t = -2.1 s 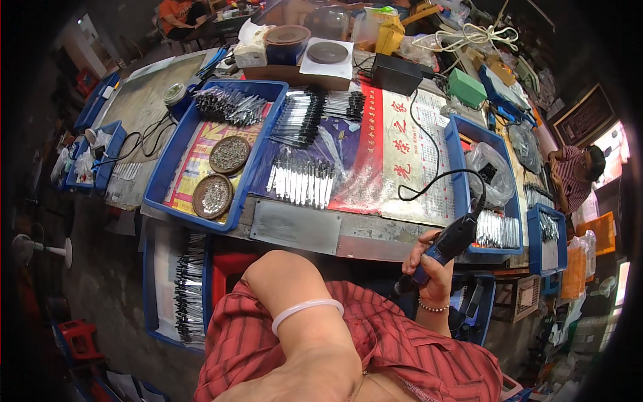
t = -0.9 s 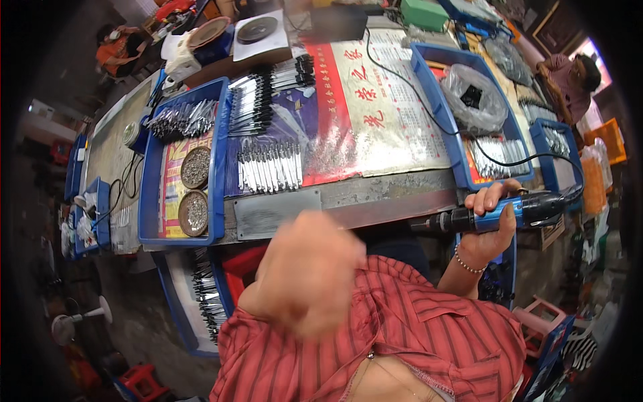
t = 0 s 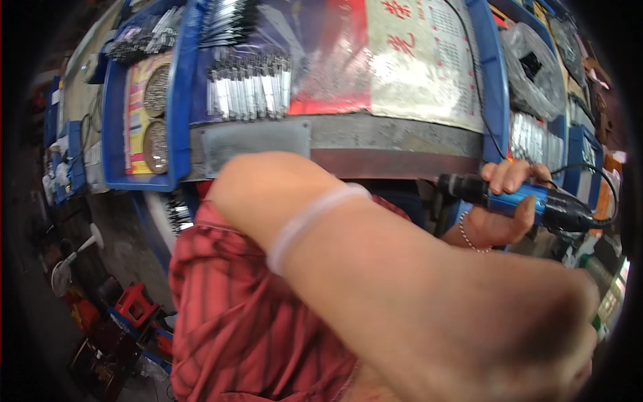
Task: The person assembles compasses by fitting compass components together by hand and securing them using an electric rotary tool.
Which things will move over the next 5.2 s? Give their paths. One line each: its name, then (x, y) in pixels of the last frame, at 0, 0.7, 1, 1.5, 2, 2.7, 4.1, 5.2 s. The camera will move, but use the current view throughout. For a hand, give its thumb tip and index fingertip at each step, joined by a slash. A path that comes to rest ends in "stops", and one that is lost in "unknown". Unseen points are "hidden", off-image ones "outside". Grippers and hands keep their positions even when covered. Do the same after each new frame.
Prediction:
blue and black electric rotary tool: (522, 201) (504, 173) (501, 167) (498, 161) (497, 163) (494, 162) (481, 146) (473, 117)
left hand: (497, 305)/(512, 296) (369, 90)/(392, 73) (357, 72)/(375, 48) (354, 90)/(374, 57) (345, 106)/(365, 75) (339, 104)/(353, 71) outside (313, 139)/(318, 135)
right hand: (531, 207)/(542, 162) (492, 170)/(501, 135) (485, 165)/(495, 131) (481, 159)/(491, 127) (477, 159)/(488, 128) (472, 158)/(485, 127) (454, 142)/(468, 118) (459, 95)/(487, 74)

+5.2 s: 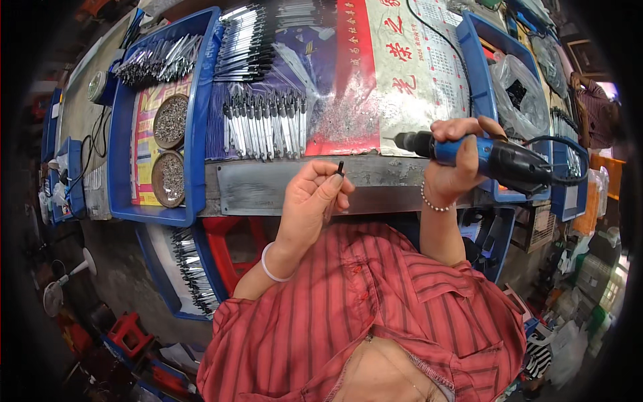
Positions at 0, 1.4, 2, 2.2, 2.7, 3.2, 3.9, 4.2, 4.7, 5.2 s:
blue and black electric rotary tool: (477, 156) (458, 154) (442, 111) (435, 106) (455, 150) (459, 203) (453, 241) (447, 248) (432, 268) (457, 275)
silver compass with black head: (336, 187) (362, 154) (345, 157) (344, 158) (339, 160) (341, 174) (336, 187) (335, 190) (340, 192) (337, 200)
left hand: (335, 177)/(338, 172) (351, 125)/(369, 134) (327, 134)/(346, 141) (322, 135)/(345, 140) (320, 138)/(344, 145) (321, 149)/(341, 155) (315, 163)/(338, 171) (315, 164)/(336, 171) (320, 166)/(344, 175) (313, 176)/(342, 183)
right hand: (466, 138)/(488, 117) (456, 156)/(483, 110) (413, 90)/(444, 73) (404, 88)/(433, 68) (462, 149)/(486, 103) (489, 242)/(516, 162) (467, 287)/(521, 199) (451, 296)/(514, 213) (427, 312)/(482, 235) (448, 318)/(516, 246)

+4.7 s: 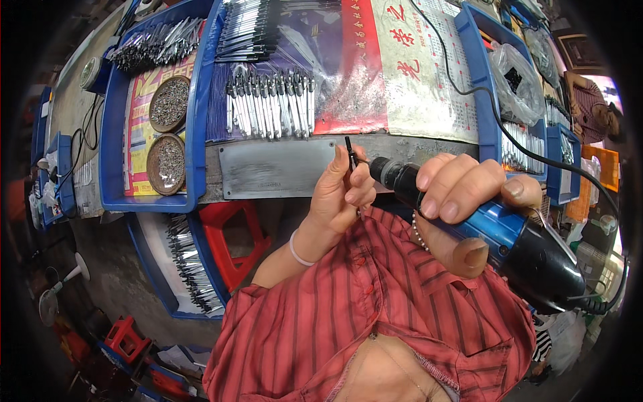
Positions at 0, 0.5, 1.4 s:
blue and black electric rotary tool: (482, 221) (495, 234) (505, 253)
silver compass with black head: (354, 172) (353, 178) (357, 187)
left hand: (332, 145)/(358, 154) (328, 155)/(357, 161) (335, 162)/(365, 175)
right hand: (479, 270)/(526, 182) (490, 280)/(544, 202) (513, 305)/(561, 236)

